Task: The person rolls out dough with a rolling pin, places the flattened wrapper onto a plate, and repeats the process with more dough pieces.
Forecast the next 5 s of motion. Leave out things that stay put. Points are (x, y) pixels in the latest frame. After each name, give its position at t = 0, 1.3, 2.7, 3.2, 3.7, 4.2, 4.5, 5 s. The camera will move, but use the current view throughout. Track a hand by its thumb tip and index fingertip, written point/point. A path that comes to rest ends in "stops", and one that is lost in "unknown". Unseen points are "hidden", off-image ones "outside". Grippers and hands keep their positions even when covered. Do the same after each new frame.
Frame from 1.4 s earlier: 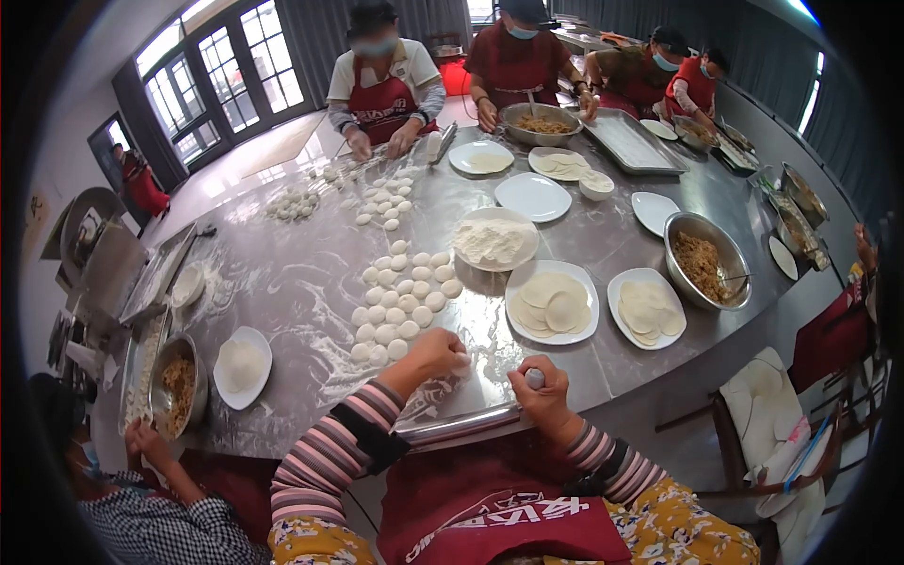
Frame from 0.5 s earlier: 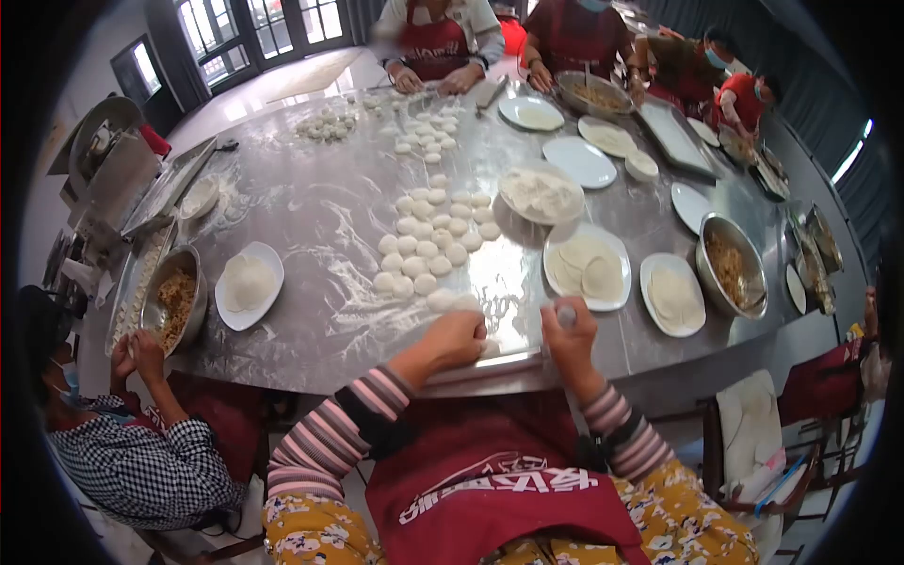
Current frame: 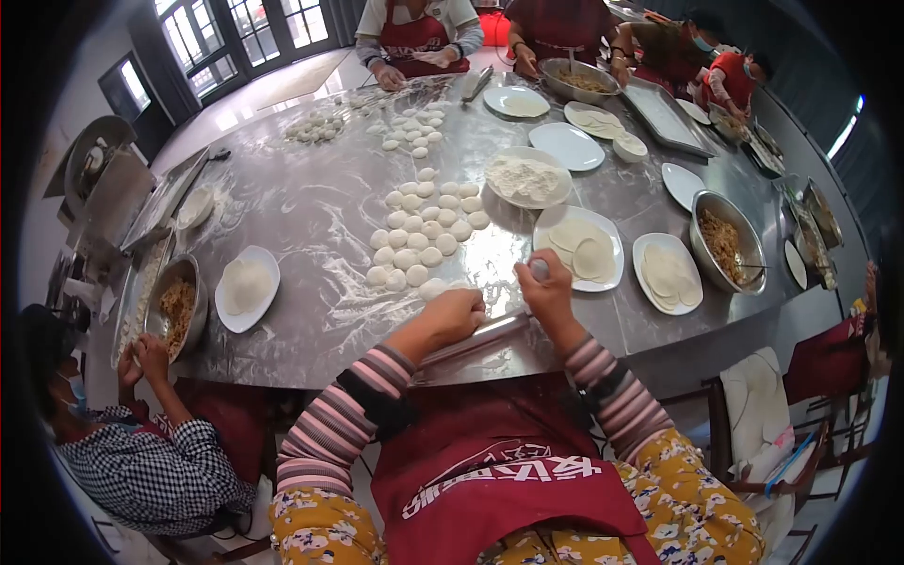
metal rolling pin with upright handle: (473, 340) (476, 337) (480, 345) (482, 358) stops
white dough piece: (479, 316) (488, 314) (492, 325) (489, 332) (486, 337) (593, 258) stops
white dough piece: (460, 230) (460, 230) (460, 230) (460, 230) (460, 230) (471, 266) (477, 289) (489, 330)
left hand: (478, 323)/(476, 318) (490, 317)/(482, 312) (487, 315)/(482, 312) (483, 318)/(483, 315) (491, 321)/(487, 324) (506, 229)/(505, 219) (490, 242)/(495, 232) (491, 323)/(483, 317)
right hand: (522, 274)/(535, 273) (524, 273)/(536, 271) (529, 285)/(541, 283) (535, 299)/(548, 296) (535, 311)/(549, 307) (540, 318)/(552, 314) (539, 313)/(551, 309) (534, 298)/(547, 295)

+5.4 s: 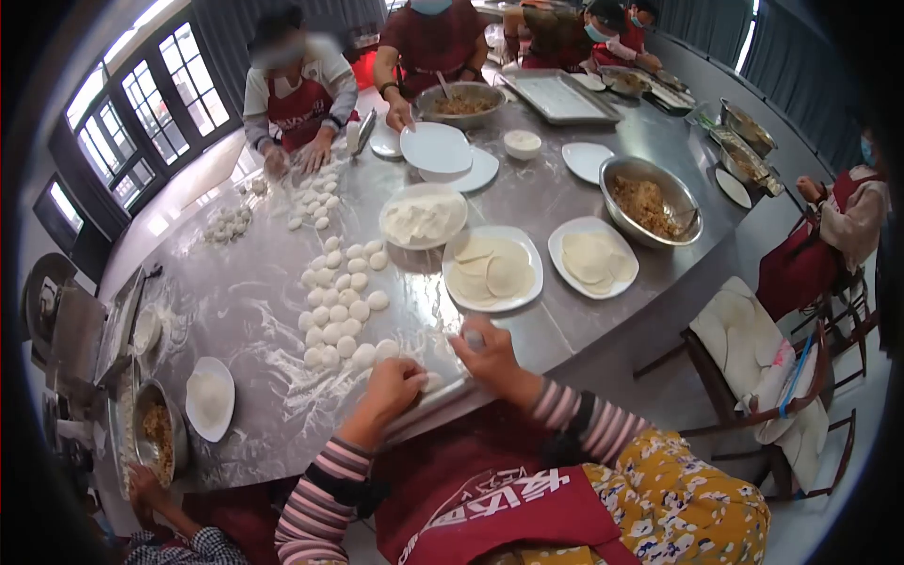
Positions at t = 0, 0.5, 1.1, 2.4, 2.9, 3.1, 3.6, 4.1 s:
metal rolling pin with upright handle: (428, 404) (416, 398) (418, 403) (427, 414) (423, 413) (412, 387) (413, 393) (413, 396)
white dough piece: (429, 381) (428, 379) (427, 376) (434, 377) (434, 380) (429, 358) (432, 363) (429, 369)
right hand: (448, 334)/(460, 326) (436, 324)/(448, 317) (444, 330)/(456, 322) (456, 342)/(467, 338) (454, 340)/(466, 336) (430, 312)/(443, 307) (437, 318)/(449, 314) (442, 322)/(454, 320)

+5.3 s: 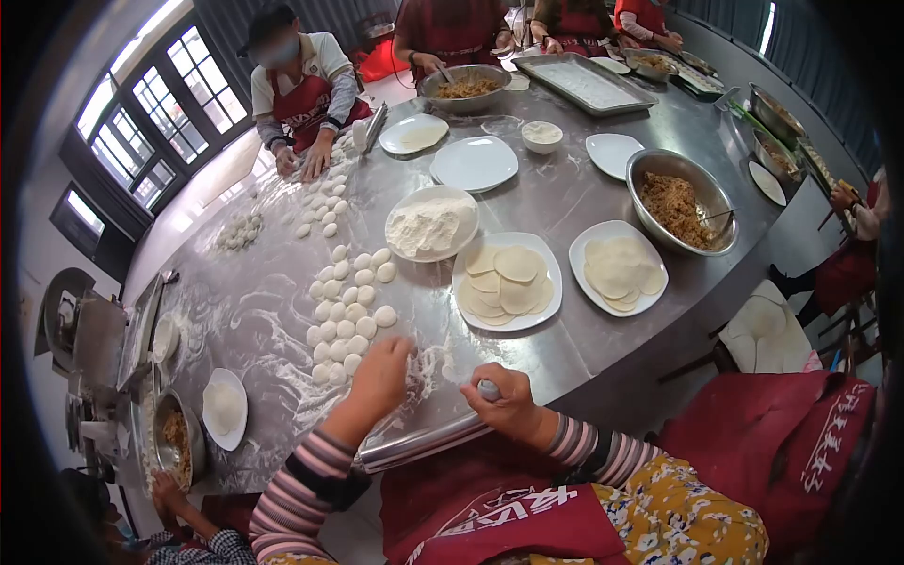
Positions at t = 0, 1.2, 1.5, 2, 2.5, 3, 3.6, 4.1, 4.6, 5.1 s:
metal rolling pin with upright handle: (421, 444) (417, 417) (419, 424) (414, 415) (418, 430) (425, 443) (416, 418) (417, 420) (418, 429) (418, 438)
left hand: (405, 364)/(407, 342) (429, 384)/(423, 382) (425, 392)/(422, 388) (428, 386)/(424, 381) (426, 392)/(422, 388) (425, 397)/(420, 392) (430, 388)/(428, 383) (429, 389)/(428, 382) (426, 389)/(425, 385) (423, 401)/(422, 399)
right hand: (463, 388)/(475, 381) (432, 345)/(446, 338) (441, 349)/(454, 343) (434, 340)/(448, 335) (449, 356)/(462, 351) (460, 372)/(474, 369) (437, 343)/(451, 339) (441, 345)/(453, 342) (449, 354)/(462, 351) (454, 368)/(464, 365)

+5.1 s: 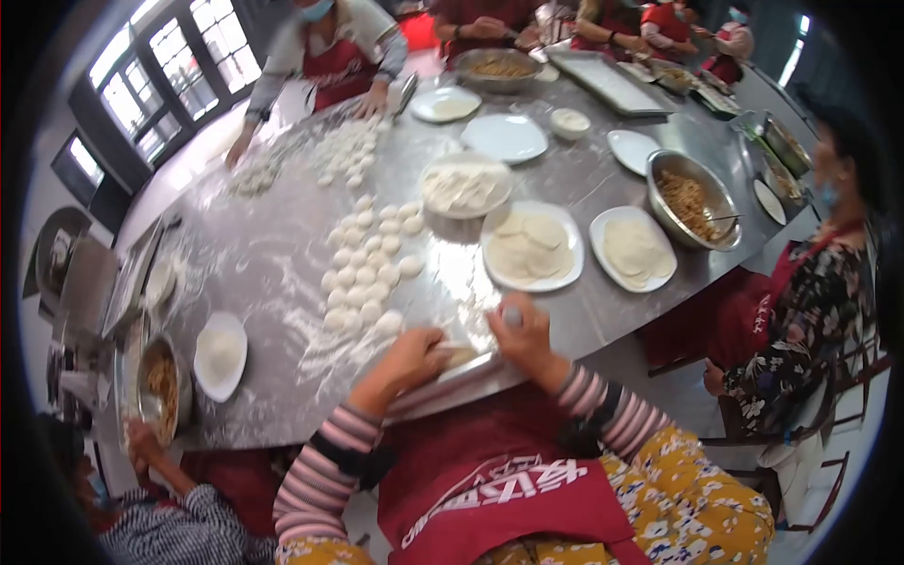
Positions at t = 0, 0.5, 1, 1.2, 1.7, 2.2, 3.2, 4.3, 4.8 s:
white dough piece: (458, 353) (556, 245) stops
white dough piece: (388, 323) (388, 323) (388, 323) (404, 323) (443, 346) (453, 343) (460, 358) (466, 342) (460, 353)
left hand: (445, 351)/(443, 350) (520, 230)/(518, 228) (372, 325)/(362, 329) (402, 324)/(389, 324) (443, 349)/(433, 332) (449, 341)/(447, 336) (449, 347)/(443, 345) stops
right hand: (486, 315)/(498, 312) (498, 343)/(511, 335) (495, 331)/(509, 326) (497, 332)/(511, 329) (485, 314)/(499, 312) (481, 301)/(494, 299) (492, 322)/(508, 319) (478, 299)/(494, 295) (491, 318)/(507, 316)

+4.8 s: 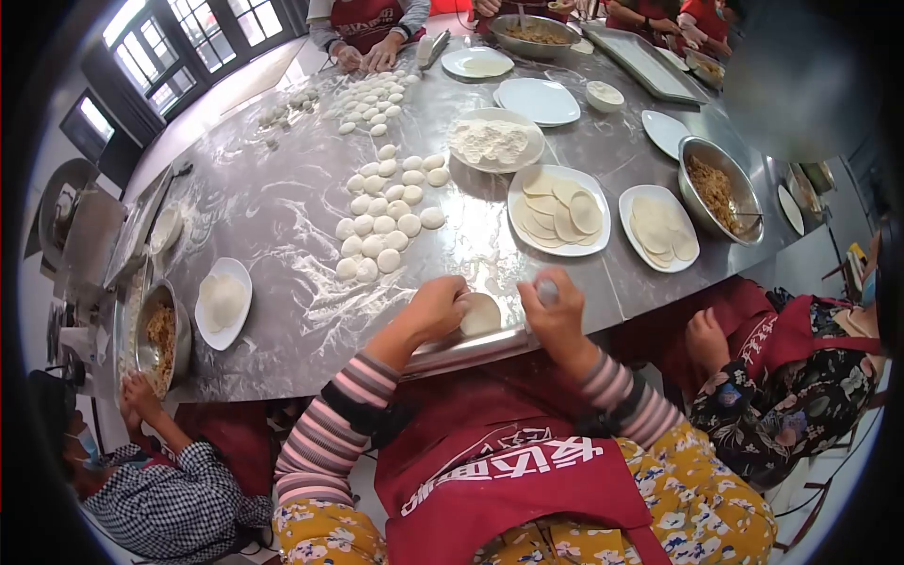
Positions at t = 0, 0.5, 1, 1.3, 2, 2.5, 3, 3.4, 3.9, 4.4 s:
white dough piece: (585, 213) (585, 213) (585, 213) (585, 213) (585, 213) (585, 213) (585, 213) (585, 213) (593, 200) (628, 159)
white dough piece: (477, 314) (480, 314) (474, 311) (475, 311) (548, 201) (548, 201) (548, 201) (548, 201) (554, 193) (597, 143)
white dough piece: (432, 218) (432, 218) (432, 218) (432, 218) hidden hidden (444, 313) (445, 305) stops
white plate of dumpling wrappers: (559, 210) (559, 210) (559, 210) (559, 210) (559, 210) (559, 210) (559, 210) (559, 210) (568, 201) (610, 155)
left hand: (470, 304)/(463, 302) (467, 304)/(464, 301) (458, 302)/(461, 298) (463, 307)/(459, 306) (454, 231)/(459, 213) (436, 233)/(435, 231) (445, 303)/(441, 295) stops
right hand: (518, 278)/(535, 277) (519, 280)/(537, 280) (507, 261)/(523, 259) (508, 273)/(523, 269) (524, 297)/(538, 294) (526, 288)/(538, 288) (520, 275)/(536, 264) (596, 269)/(591, 266) (595, 232)/(597, 230) (623, 176)/(621, 169)

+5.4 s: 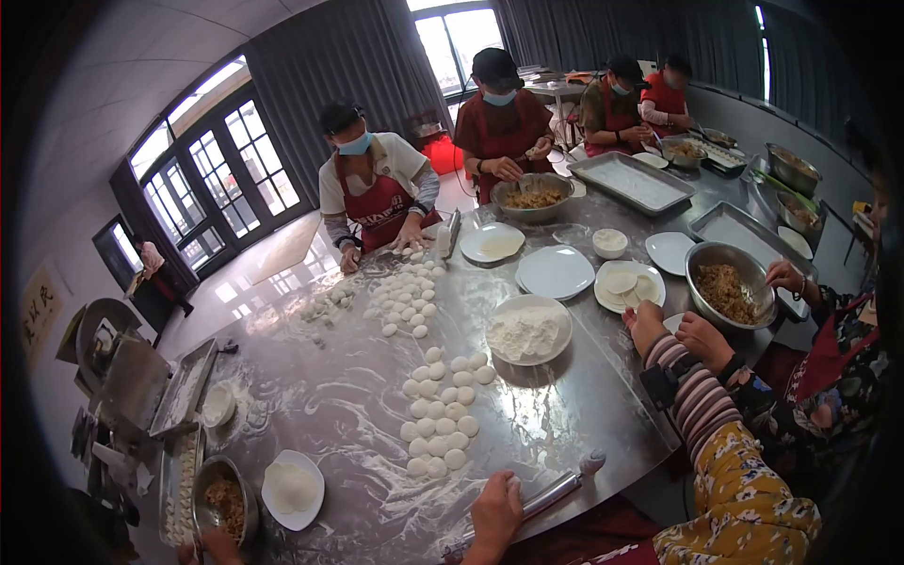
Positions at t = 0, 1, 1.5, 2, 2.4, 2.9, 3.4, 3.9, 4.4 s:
white dough piece: (513, 484) (513, 488) (513, 482) (514, 482) (513, 482) (513, 482) (513, 482) (488, 468) (451, 488)
empty white plate: (671, 253) (660, 248) (665, 243) (627, 237) (614, 315) (591, 389) stops
left hand: (516, 484)/(512, 475) (510, 485)/(508, 476) (510, 483)/(509, 479) (514, 482)/(512, 474) (513, 485)/(509, 476) (512, 483)/(508, 475) (516, 477)/(512, 471) (481, 465)/(479, 461) (447, 482)/(446, 478)
right hand: (641, 302)/(640, 298) (666, 260)/(665, 255) (667, 264)/(669, 264) (651, 252)/(655, 253) (652, 353)/(659, 349) (623, 431)/(625, 426) (576, 460)/(576, 445) (575, 465)/(587, 465) (573, 460)/(586, 461)

